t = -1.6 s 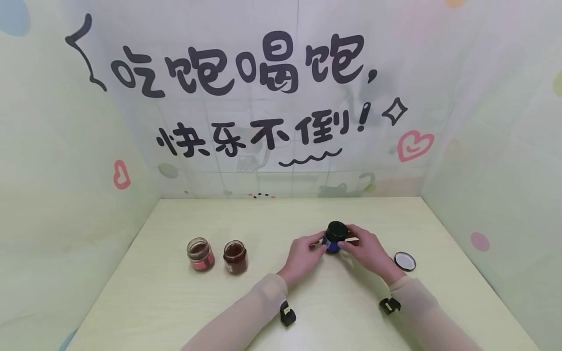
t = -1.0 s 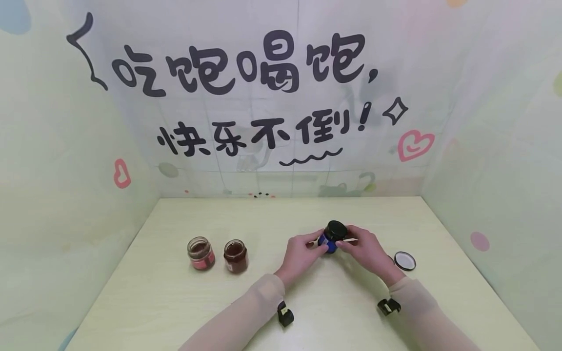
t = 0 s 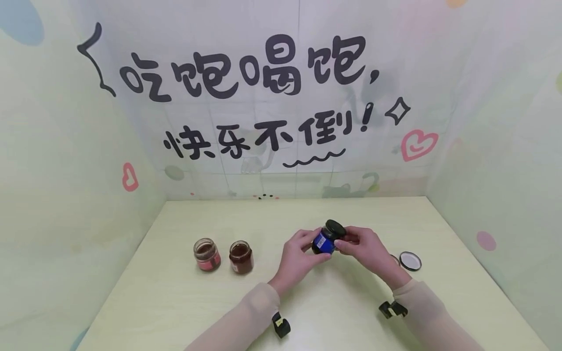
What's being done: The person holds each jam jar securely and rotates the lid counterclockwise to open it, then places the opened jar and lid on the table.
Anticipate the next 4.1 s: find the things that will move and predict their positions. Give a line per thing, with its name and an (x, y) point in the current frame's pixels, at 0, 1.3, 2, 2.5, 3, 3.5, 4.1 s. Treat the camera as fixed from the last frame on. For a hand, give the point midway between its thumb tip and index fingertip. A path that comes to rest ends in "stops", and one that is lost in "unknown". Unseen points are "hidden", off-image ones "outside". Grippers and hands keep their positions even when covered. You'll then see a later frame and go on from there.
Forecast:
jam jar with blue label: (324, 242) (315, 245) (317, 252) (318, 259) (319, 263) (318, 266) (316, 266)
black jar lid with white inside: (335, 228) (323, 228) (326, 235) (328, 242) (329, 246) stops
left hand: (318, 239) (308, 241) (310, 249) (310, 254) (315, 262) (313, 265) (311, 266)
right hand: (326, 238) (318, 238) (314, 234) (314, 242) (313, 246) (311, 250) (310, 251)

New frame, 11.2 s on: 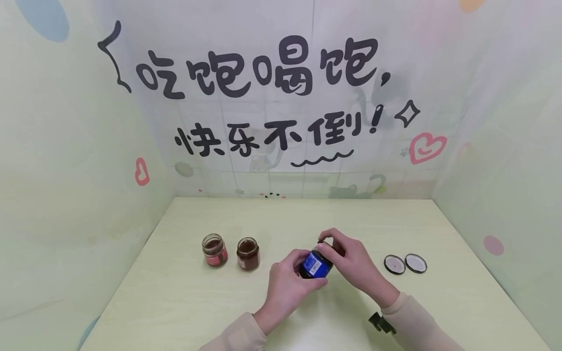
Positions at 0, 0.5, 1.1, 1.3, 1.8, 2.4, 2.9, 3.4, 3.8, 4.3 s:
right hand: (310, 244) (317, 246) (315, 247) (314, 247) (313, 249) (313, 251) (311, 252) (315, 249) (316, 253) (314, 256)

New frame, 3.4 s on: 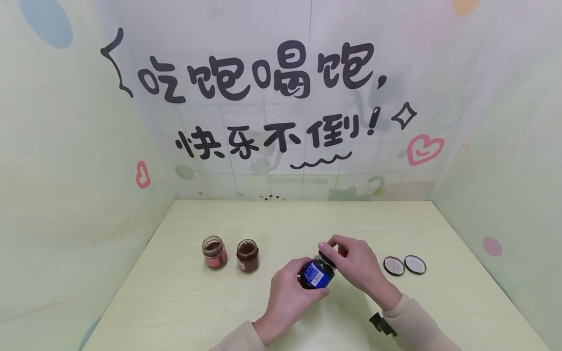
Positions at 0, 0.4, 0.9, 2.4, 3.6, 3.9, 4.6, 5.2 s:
jam jar with blue label: (317, 274) (318, 275) (316, 276) (314, 279) (313, 281) (313, 283) (312, 284) (309, 287)
black jar lid with white inside: (328, 257) (328, 258) (327, 260) (327, 262) (326, 267) (325, 268) (325, 270) (322, 275)
left hand: (314, 274) (314, 276) (312, 277) (310, 279) (309, 282) (307, 283) (306, 286) (305, 289)
right hand: (314, 249) (315, 253) (313, 256) (310, 260) (310, 262) (309, 265) (307, 268) (307, 274)

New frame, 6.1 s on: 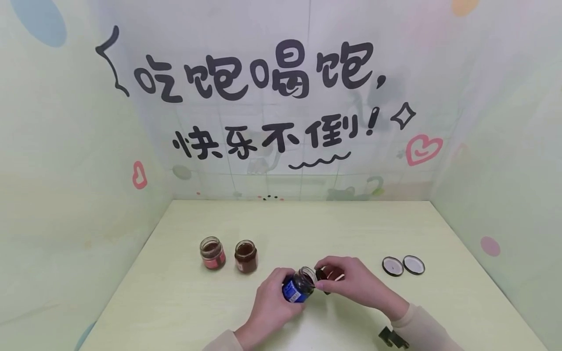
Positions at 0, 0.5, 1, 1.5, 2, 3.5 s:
jam jar with blue label: (299, 287) (291, 283) (280, 282) (271, 279) (262, 277) (243, 279)
black jar lid with white inside: (324, 279) (333, 281) (345, 282) (353, 281) (361, 278) (377, 276)
left hand: (293, 288) (285, 286) (274, 284) (265, 281) (257, 278) (240, 280)
right hand: (307, 277) (320, 279) (334, 280) (344, 280) (352, 276) (364, 276)

